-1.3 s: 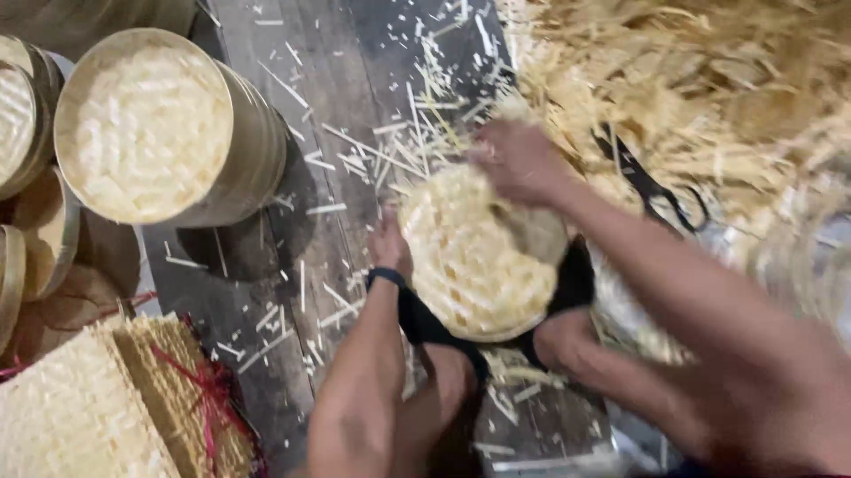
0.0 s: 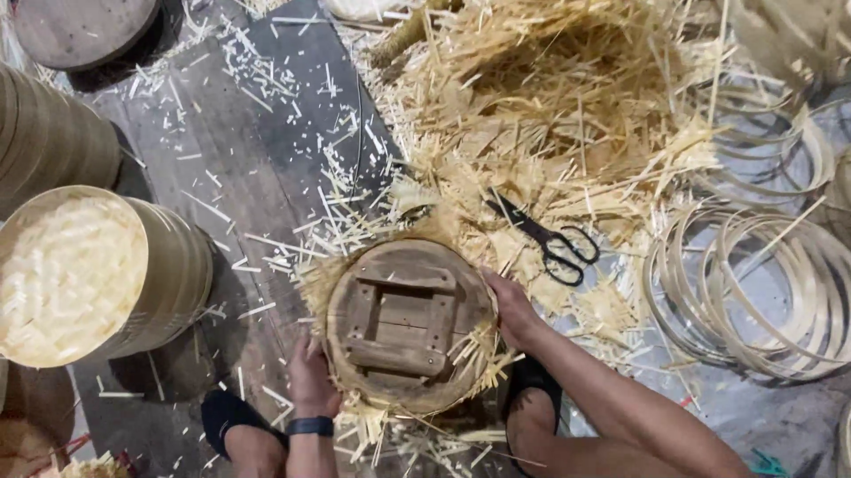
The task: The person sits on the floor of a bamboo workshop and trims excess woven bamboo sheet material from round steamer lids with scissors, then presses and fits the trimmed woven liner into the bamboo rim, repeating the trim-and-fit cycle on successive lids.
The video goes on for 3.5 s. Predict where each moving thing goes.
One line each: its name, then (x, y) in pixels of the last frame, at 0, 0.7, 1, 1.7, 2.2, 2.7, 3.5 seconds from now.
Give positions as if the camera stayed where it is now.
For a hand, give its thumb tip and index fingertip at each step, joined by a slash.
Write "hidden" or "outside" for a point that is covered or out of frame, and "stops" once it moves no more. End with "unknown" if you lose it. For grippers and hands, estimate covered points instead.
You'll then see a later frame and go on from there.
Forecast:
black scissors: (545, 239) (533, 262) (517, 284) (470, 275) (483, 271) (481, 267) (461, 274)
left hand: (299, 328)/(337, 325) (438, 303)/(367, 293) (442, 318)/(397, 286) (444, 335)/(403, 287) (428, 362)/(429, 304) (437, 371)/(424, 309) (454, 364)/(418, 317)
right hand: (484, 271)/(465, 285) (546, 294)/(554, 281) (523, 309)/(541, 290) (488, 278)/(507, 270) (511, 288)/(520, 268) (509, 278)/(516, 257) (489, 281)/(503, 272)

